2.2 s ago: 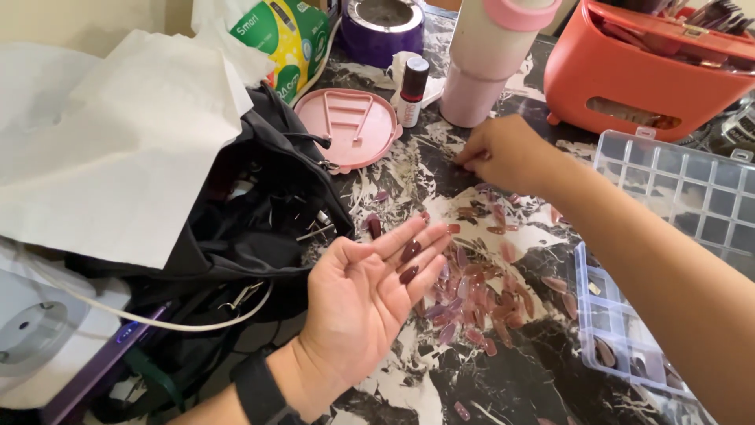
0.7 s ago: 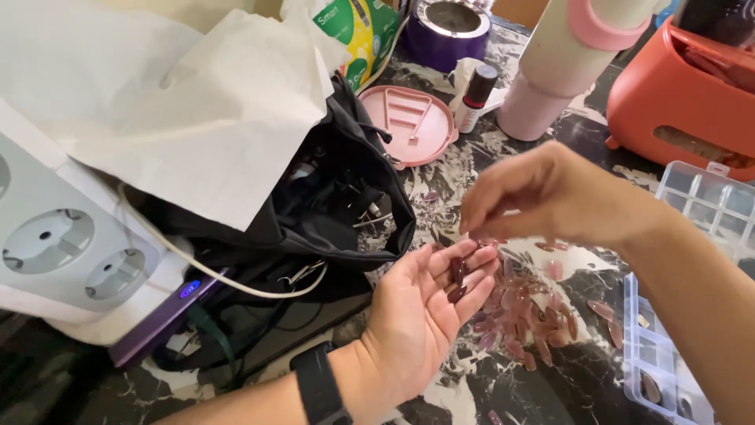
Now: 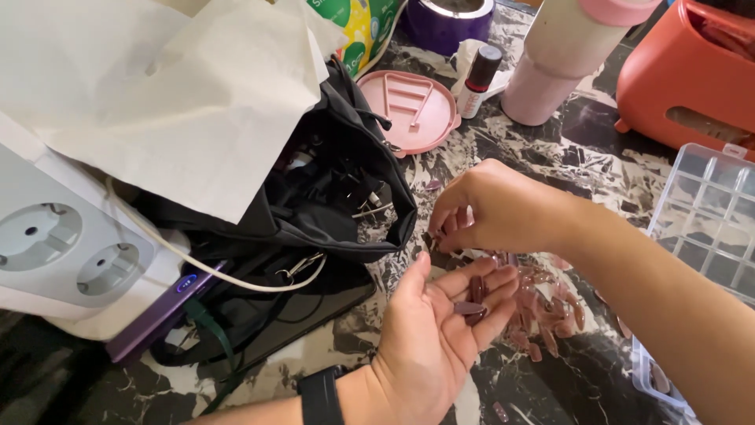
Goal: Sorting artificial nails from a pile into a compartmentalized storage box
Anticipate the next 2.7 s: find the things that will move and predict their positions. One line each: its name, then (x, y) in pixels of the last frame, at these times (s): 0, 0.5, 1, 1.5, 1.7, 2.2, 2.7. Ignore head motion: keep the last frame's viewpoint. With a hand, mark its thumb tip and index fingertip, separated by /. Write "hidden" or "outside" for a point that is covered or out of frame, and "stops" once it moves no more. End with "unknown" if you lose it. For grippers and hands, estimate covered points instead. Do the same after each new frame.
bunch of dark purple artificial nails: (474, 300) (488, 316) stops
dark maroon artificial nail: (431, 242) (478, 236) hidden hidden hidden hidden hidden
left hand: (418, 257)/(496, 263) (448, 268)/(523, 276) (441, 268)/(516, 274) (445, 274)/(518, 282) (441, 274)/(519, 284) (424, 261)/(516, 278) (418, 260)/(516, 279)
right hand: (445, 244)/(429, 239) (484, 220)/(476, 224) (493, 232)/(493, 239) (496, 241)/(490, 261) (454, 274)/(437, 271) (504, 284)/(495, 291) (431, 199)/(420, 172)

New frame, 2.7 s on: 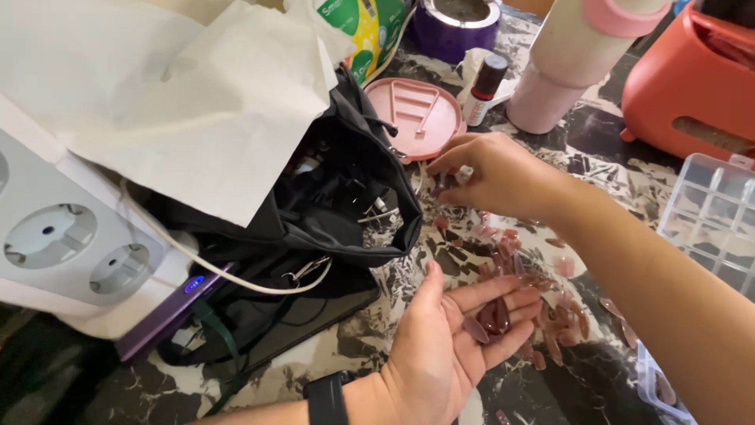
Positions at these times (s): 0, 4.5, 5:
bunch of dark purple artificial nails: (488, 321) (479, 316) (465, 293)
left hand: (424, 261)/(521, 282) (427, 260)/(509, 275) (415, 246)/(492, 249)

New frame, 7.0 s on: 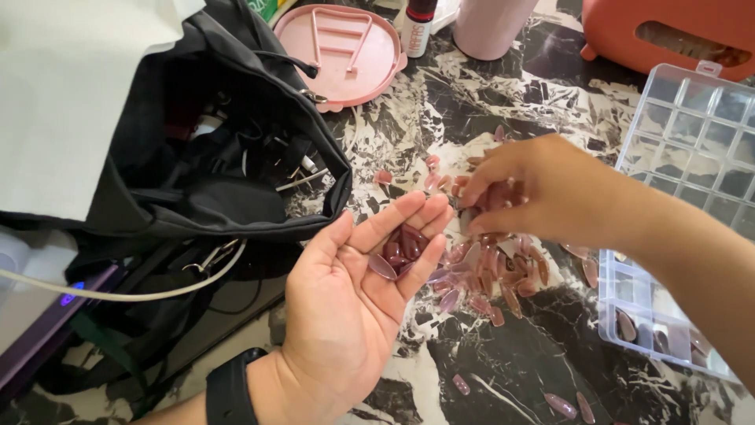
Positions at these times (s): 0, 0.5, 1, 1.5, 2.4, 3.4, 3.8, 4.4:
bunch of dark purple artificial nails: (399, 250) (405, 253) (405, 255) (390, 269) hidden hidden hidden hidden
mauve almond artificial nail: (467, 220) (465, 224) (373, 277) hidden hidden hidden hidden hidden
gray-beige artificial nail: hidden hidden hidden (593, 274) (610, 354) (659, 373) outside (672, 332)
left hand: (349, 218)/(420, 197) (355, 215)/(425, 203) (359, 216)/(431, 205) (386, 230)/(410, 250) (608, 358)/(615, 363) (604, 361)/(613, 384) (579, 334)/(597, 377) (599, 291)/(643, 359)
right hand: (475, 226)/(469, 217) (487, 223)/(460, 222) (466, 221)/(457, 213) (618, 282)/(587, 263) (667, 371)/(647, 348) (712, 372)/(678, 361) outside/(734, 287) (693, 317)/(655, 304)

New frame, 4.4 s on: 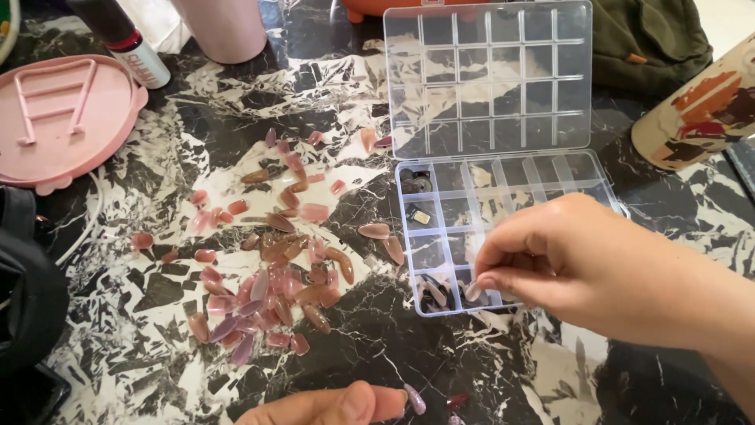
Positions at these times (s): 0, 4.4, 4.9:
left hand: (357, 297)/(408, 353) outside outside

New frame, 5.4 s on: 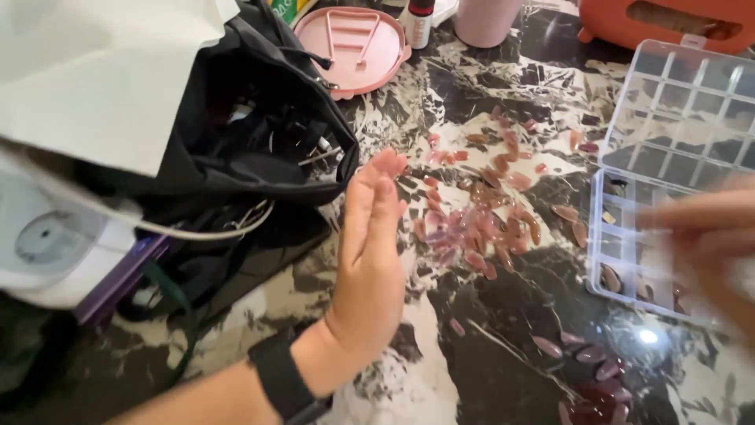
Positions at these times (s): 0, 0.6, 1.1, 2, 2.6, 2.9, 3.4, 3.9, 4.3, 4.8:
lilac almond artificial nail: hidden (434, 251) (434, 251) (499, 290) (527, 336) hidden hidden hidden hidden hidden
left hand: (386, 187)/(405, 157) (341, 181)/(390, 162) (342, 181)/(396, 167) (335, 186)/(390, 172) (335, 181)/(387, 169) (332, 182)/(390, 169) (334, 184)/(393, 172) (334, 182)/(396, 172) (326, 186)/(386, 167) (327, 185)/(387, 169)
right hand: (676, 239)/(635, 215) (463, 232)/(457, 232) (535, 347)/(537, 359) (507, 283)/(497, 301) (532, 322)/(545, 352) (526, 360)/(533, 386) outside (461, 335)/(449, 331) (439, 239)/(422, 235) (440, 243)/(430, 240)

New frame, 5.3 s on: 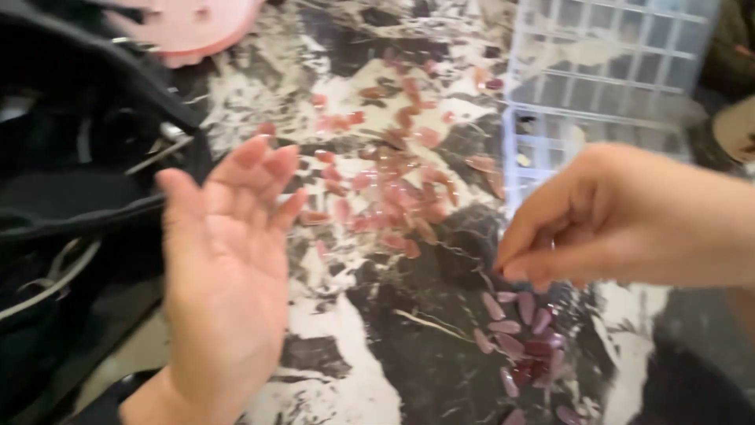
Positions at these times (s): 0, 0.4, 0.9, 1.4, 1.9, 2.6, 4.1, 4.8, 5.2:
left hand: (163, 185)/(261, 146) (172, 181)/(268, 146) (176, 180)/(275, 142) (185, 177)/(282, 141) (182, 181)/(279, 143) (181, 182)/(274, 142) (159, 185)/(236, 164) (204, 191)/(268, 153) (203, 187)/(259, 143)
right hand: (515, 280)/(500, 286) (535, 307)/(538, 320) (476, 188)/(415, 179) (479, 153)/(424, 154) (497, 209)/(391, 209) (382, 218)/(376, 216) (605, 221)/(602, 195) (582, 15)/outside (489, 96)/(425, 68)

